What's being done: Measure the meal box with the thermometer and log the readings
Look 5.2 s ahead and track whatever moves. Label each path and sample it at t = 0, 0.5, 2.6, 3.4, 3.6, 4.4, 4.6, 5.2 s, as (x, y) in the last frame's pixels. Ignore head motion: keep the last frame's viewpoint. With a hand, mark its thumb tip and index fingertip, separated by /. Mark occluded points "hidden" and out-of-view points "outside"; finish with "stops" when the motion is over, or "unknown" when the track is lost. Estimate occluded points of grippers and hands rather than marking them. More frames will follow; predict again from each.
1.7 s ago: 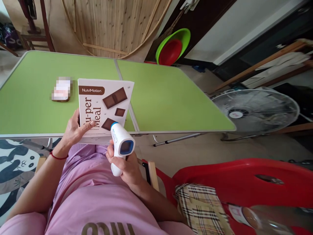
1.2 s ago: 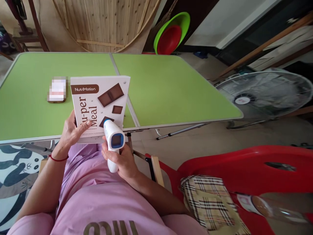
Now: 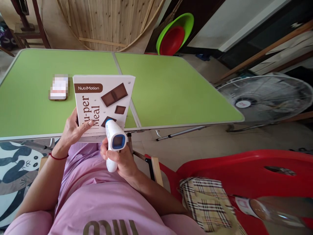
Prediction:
white and brown meal box: (102, 106) (102, 106) (102, 76) (96, 79) (95, 79) (96, 78) (96, 75) (96, 74)
white and blue infrared thermometer: (114, 142) (114, 142) (128, 103) stops
black pen: hidden hidden (111, 110) (111, 111) (110, 110) (137, 114) stops
left hand: (95, 121)/(90, 114) (94, 121)/(90, 113) (91, 95)/(87, 79) (94, 100)/(86, 85) (94, 101)/(85, 84) stops
right hand: (103, 152)/(104, 150) (103, 152)/(105, 153) (130, 109)/(128, 99) (116, 114)/(117, 113) (118, 111)/(120, 112) (118, 114)/(120, 117) (117, 116)/(119, 118) (115, 116)/(118, 118)

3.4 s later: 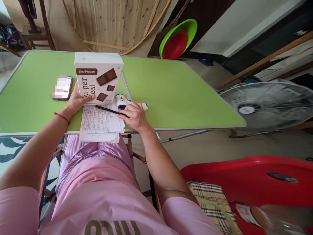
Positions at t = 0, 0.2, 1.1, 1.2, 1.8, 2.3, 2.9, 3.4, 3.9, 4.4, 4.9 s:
black pen: (112, 111) (112, 111) (137, 115) (136, 116) (135, 114) (133, 114) (134, 114) (134, 114) (135, 114) stops

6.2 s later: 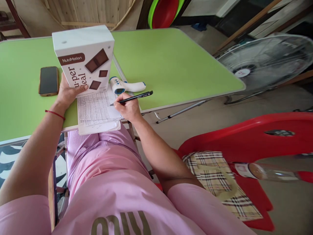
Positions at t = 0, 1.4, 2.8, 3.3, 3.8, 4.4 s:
white and brown meal box: (84, 61) (86, 63) (91, 102) (95, 102) stops
white and blue infrared thermometer: (125, 86) (125, 86) hidden (110, 142) (108, 143) (108, 144)
black pen: (132, 99) (101, 98) hidden hidden hidden hidden
left hand: (87, 90)/(75, 72) (87, 89)/(76, 73) (86, 119)/(81, 110) (90, 122)/(80, 109) (91, 125)/(80, 110) (90, 125)/(80, 109)
right hand: (114, 104)/(116, 106) (117, 101)/(111, 97) unknown

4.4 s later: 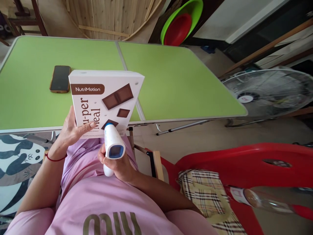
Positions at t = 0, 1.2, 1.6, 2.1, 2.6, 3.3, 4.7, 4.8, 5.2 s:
white and brown meal box: (104, 104) (102, 103) (107, 102) (113, 86) (87, 37) (101, 66) (104, 69) stops
white and blue infrared thermometer: (113, 146) (113, 144) (120, 148) (138, 133) (137, 83) (127, 93) (133, 96) stops
black pen: hidden hidden hidden hidden (110, 100) (110, 100) (138, 105) (138, 105) (139, 108)
left hand: (96, 126)/(87, 108) (97, 120)/(88, 109) (100, 119)/(92, 108) (104, 106)/(93, 96) (86, 64)/(83, 52) (95, 85)/(90, 70) (98, 95)/(98, 80) (98, 95)/(98, 80) (99, 95)/(99, 74)
right hand: (100, 161)/(104, 160) (102, 159)/(103, 158) (107, 163)/(107, 158) (132, 148)/(118, 140) (133, 91)/(138, 80) (128, 98)/(128, 88) (120, 108)/(119, 110) (121, 106)/(123, 108) (123, 108)/(125, 112)

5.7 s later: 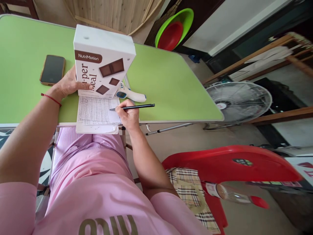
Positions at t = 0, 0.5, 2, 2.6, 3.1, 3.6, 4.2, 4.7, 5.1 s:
black pen: (133, 107) (133, 107) (133, 106) (135, 106) (135, 107) (136, 107) (134, 106) (139, 106) (114, 112)
left hand: (94, 91)/(95, 65) (94, 90)/(95, 70) (95, 92)/(97, 72) (95, 91)/(96, 73) (94, 90)/(96, 72) (94, 90)/(95, 73) (95, 90)/(96, 73) (94, 91)/(97, 67) (93, 91)/(96, 66)
right hand: (116, 107)/(119, 111) (116, 106)/(119, 111) (117, 106)/(120, 111) (118, 106)/(121, 111) (120, 106)/(121, 111) (120, 106)/(123, 110) (118, 106)/(121, 110) (122, 104)/(123, 105) (117, 104)/(112, 102)

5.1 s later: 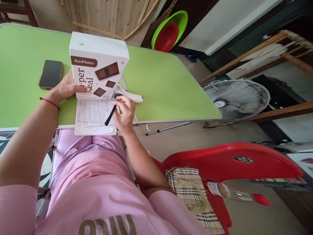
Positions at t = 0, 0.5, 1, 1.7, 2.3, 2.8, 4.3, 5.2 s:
white and brown meal box: (97, 67) (97, 66) (97, 67) (98, 88) (99, 94) stops
white and blue infrared thermometer: (127, 95) (127, 95) (121, 93) (128, 92) (116, 139) (111, 133) stops
black pen: (112, 114) (98, 101) (100, 101) hidden hidden hidden hidden hidden
left hand: (91, 94)/(93, 70) (92, 94)/(93, 73) (91, 94)/(92, 73) (96, 110)/(87, 96) (92, 111)/(85, 99) stops
right hand: (114, 106)/(110, 104) (113, 107)/(109, 105) (124, 99)/(121, 90) (124, 95)/(125, 86) (104, 153)/(105, 148) (100, 146)/(100, 143) (101, 145)/(100, 142) (102, 145)/(99, 138)

